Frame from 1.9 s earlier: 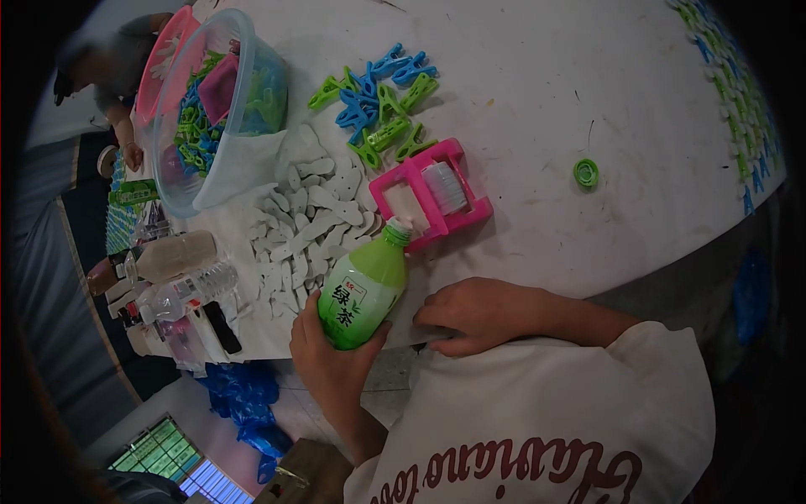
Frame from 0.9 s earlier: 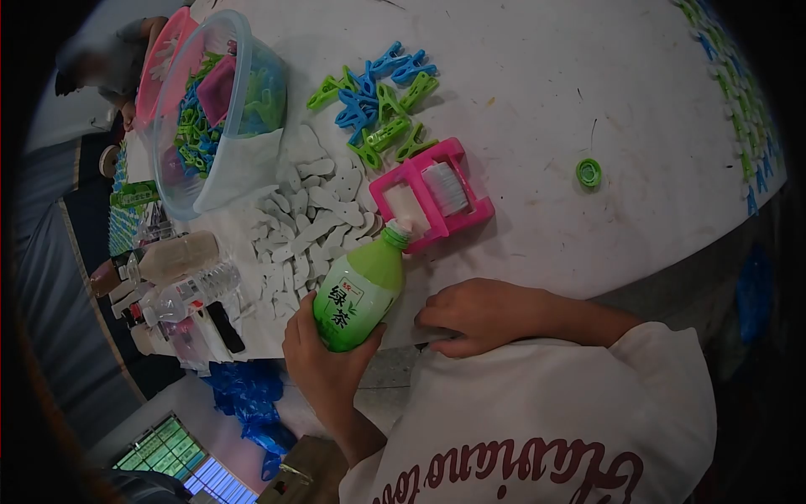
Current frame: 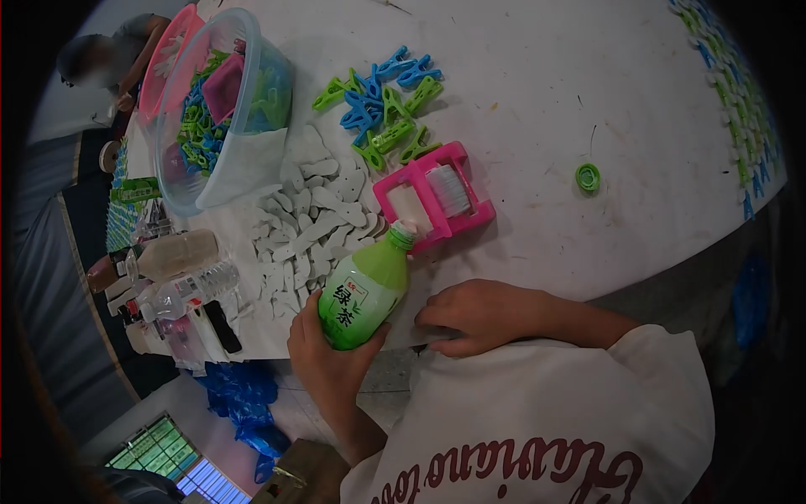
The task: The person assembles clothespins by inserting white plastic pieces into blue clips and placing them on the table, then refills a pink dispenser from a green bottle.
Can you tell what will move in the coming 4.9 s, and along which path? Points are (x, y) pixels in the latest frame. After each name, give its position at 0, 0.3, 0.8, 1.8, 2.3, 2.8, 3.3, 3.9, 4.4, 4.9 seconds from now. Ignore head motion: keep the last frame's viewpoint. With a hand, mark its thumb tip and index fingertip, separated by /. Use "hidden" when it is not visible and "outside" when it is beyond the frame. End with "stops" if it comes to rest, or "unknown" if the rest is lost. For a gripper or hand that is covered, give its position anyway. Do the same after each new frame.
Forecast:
large green tea bottle: (364, 290) (349, 283) (347, 273) (345, 266) (360, 288) (365, 296) (361, 288) (355, 286) (354, 289) (341, 308)
left hand: (379, 329)/(320, 293) (363, 323)/(304, 288) (359, 314)/(301, 275) (359, 310)/(301, 272) (374, 328)/(314, 291) (378, 335)/(320, 298) (376, 327)/(318, 294) (380, 326)/(319, 292) (383, 330)/(319, 292) (380, 342)/(311, 301)
right hand: (442, 349)/(431, 324) (441, 347)/(431, 324) (441, 347)/(433, 325) (442, 348)/(429, 326) (443, 347)/(435, 324) (441, 347)/(430, 324) (442, 347)/(430, 325) (443, 349)/(427, 324) (442, 350)/(427, 324) (578, 269)/(572, 242)

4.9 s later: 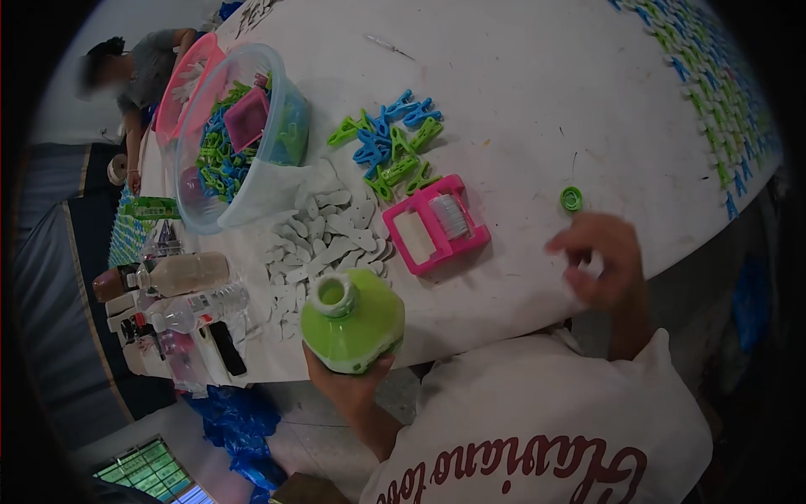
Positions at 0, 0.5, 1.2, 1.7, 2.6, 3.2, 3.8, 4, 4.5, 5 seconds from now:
large green tea bottle: (353, 321) (380, 349) (391, 346) (392, 345) (394, 340) (393, 340) (393, 341) (389, 342) (391, 339) (382, 350)
green bottle cap: (570, 198) (568, 196) (347, 380) (314, 418) (317, 413) (325, 407) (327, 409) (302, 421) (310, 412) (315, 408)
left hand: (389, 352)/(325, 315) (382, 334)/(359, 308) (394, 339)/(361, 308) (387, 362)/(362, 307) (408, 372)/(359, 314) (408, 371)/(351, 318) (408, 369)/(352, 319) (406, 369)/(348, 320) (408, 367)/(349, 319) (405, 380)/(347, 337)
right hand: (563, 273)/(554, 248) (574, 216)/(573, 185) (375, 372)/(327, 366) (343, 417)/(294, 409) (336, 410)/(320, 429) (362, 417)/(315, 418) (344, 415)/(329, 416) (335, 445)/(306, 434) (342, 421)/(288, 399) (344, 409)/(300, 411)

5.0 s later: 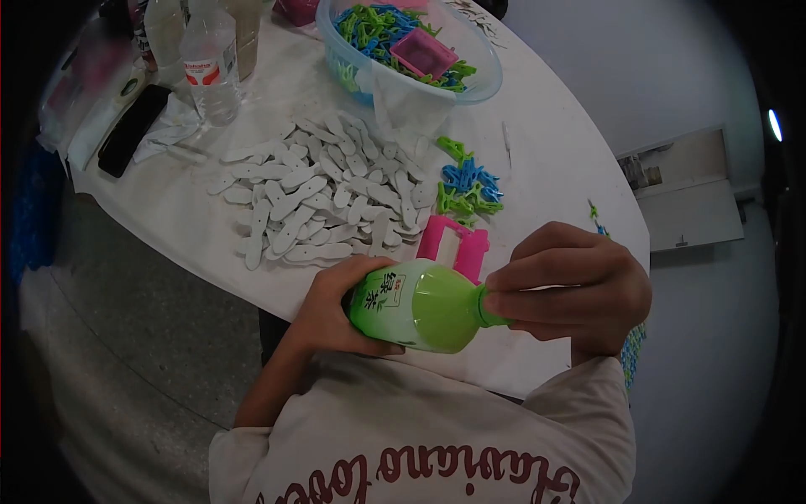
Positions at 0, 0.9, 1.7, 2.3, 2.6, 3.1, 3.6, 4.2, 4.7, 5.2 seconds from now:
large green tea bottle: (418, 305) (447, 312) (469, 354) (446, 305) (446, 289) (450, 311) (447, 328) (443, 328) (450, 351) (409, 221)
green bottle cap: (496, 305) (550, 290) (588, 347) (560, 297) (551, 268) (567, 282) (560, 304) (549, 303) (568, 331) (478, 166)
left hand: (393, 347)/(396, 269) (430, 366)/(409, 274) (419, 397)/(459, 326) (415, 360)/(423, 262) (424, 340)/(410, 244) (419, 363)/(429, 268) (416, 379)/(429, 295) (416, 383)/(419, 292) (411, 393)/(445, 320) (412, 293)/(368, 196)
right hand: (513, 321)/(494, 298) (532, 292)/(583, 280) (617, 360)/(604, 304) (562, 288)/(566, 265) (558, 235)/(560, 253) (571, 307)/(573, 266) (559, 328)/(560, 296) (548, 339)/(546, 279) (564, 345)/(588, 307) (653, 324)/(618, 228)

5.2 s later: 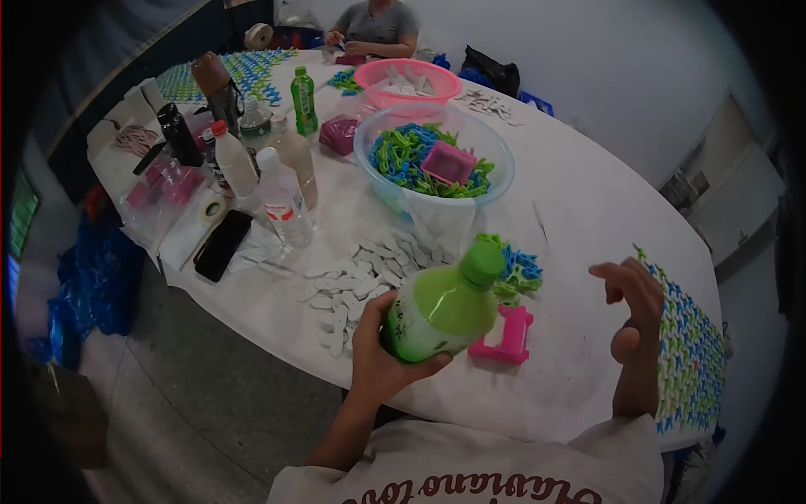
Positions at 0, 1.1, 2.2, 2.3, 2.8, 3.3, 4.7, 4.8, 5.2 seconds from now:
large green tea bottle: (441, 310) (312, 58) (338, 131) (337, 130) (323, 132) (327, 131) (320, 137) stops
green bottle cap: (484, 261) (326, 5) (340, 98) (337, 97) (305, 97) (312, 93) (295, 92) stops
left hand: (449, 360)/(410, 297) (315, 60)/(307, 50) (313, 140)/(334, 127) (308, 141)/(327, 129) (288, 127)/(321, 104) (305, 110)/(317, 101) (374, 67)/(401, 20) (435, 140)/(477, 93) (544, 458)/(572, 428)
right hand: (621, 344)/(598, 275) (543, 410)/(543, 410) (543, 414)/(545, 414) (543, 414)/(545, 414) (545, 413)/(545, 413) (545, 413)/(545, 412) (545, 407)/(547, 405) (543, 405)/(546, 406) (564, 381)/(536, 361)

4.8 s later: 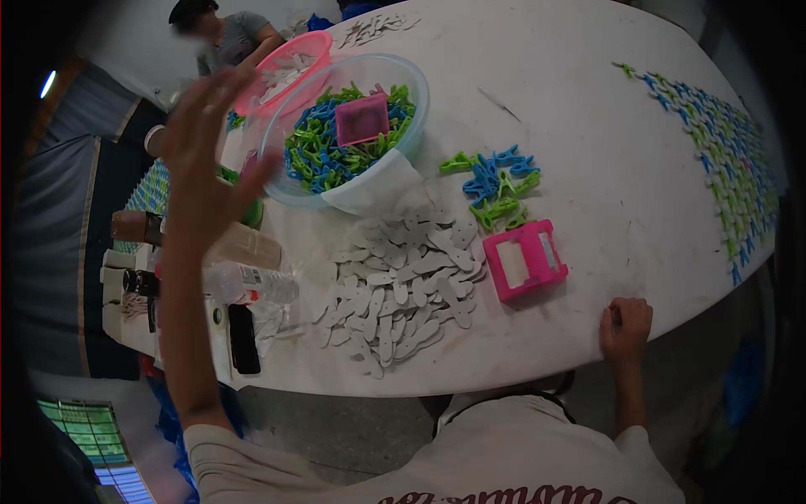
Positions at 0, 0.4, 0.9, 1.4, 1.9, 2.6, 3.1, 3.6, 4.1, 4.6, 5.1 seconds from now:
flat white plastic piece: hidden hidden hidden hidden hidden (456, 257) (456, 254) (463, 237) (480, 224) (540, 251) (580, 205)
left hand: (273, 156)/(255, 77) (610, 424)/(633, 388) (619, 486)/(629, 440) (474, 211)/(475, 195) (536, 269)/(534, 240) (447, 248)/(432, 218) (446, 271)/(442, 234) (443, 251)/(444, 234) (467, 234)/(474, 220) (527, 252)/(529, 228) (531, 287)/(530, 210)
right hand: (611, 311)/(614, 311) (614, 301)/(570, 292) (520, 434)/(498, 401) (599, 161)/(591, 155) (571, 171)/(567, 169) (560, 187)/(557, 178) (559, 190)/(555, 180) (560, 190)/(555, 180) (499, 231)/(480, 212) (551, 259)/(539, 239) (571, 229)/(571, 216)

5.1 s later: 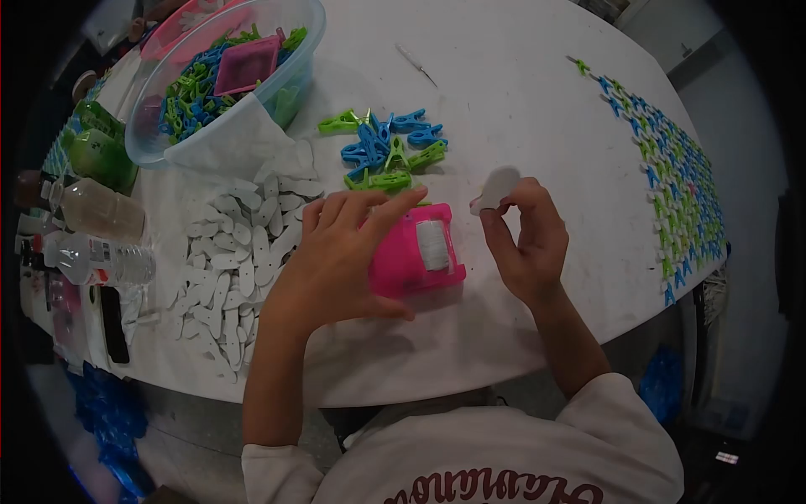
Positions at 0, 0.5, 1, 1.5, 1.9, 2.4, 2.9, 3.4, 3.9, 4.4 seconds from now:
pink roller dispenser: (416, 249) (406, 247) (405, 247) (405, 247) (404, 247) (400, 255) stops
flat white plastic piece: (496, 190) (452, 215) (454, 221) (452, 225) (449, 230) (450, 222) (438, 224) (423, 229) (404, 231) (405, 234)
left hand: (411, 294)/(417, 186) (394, 295)/(401, 179) (384, 285)/(403, 189) (386, 283)/(404, 192) (386, 282)/(405, 190) (411, 254)/(413, 177) (405, 240)/(423, 205) (394, 244)/(414, 212) (386, 240)/(398, 222) (388, 243)/(396, 228)
right hand: (478, 222)/(479, 203) (443, 235)/(450, 223) (439, 241)/(442, 225) (447, 242)/(445, 227) (447, 242)/(445, 228) (436, 240)/(437, 226) (431, 241)/(430, 228) (431, 243)/(431, 232) (435, 242)/(426, 233) (442, 244)/(427, 235)

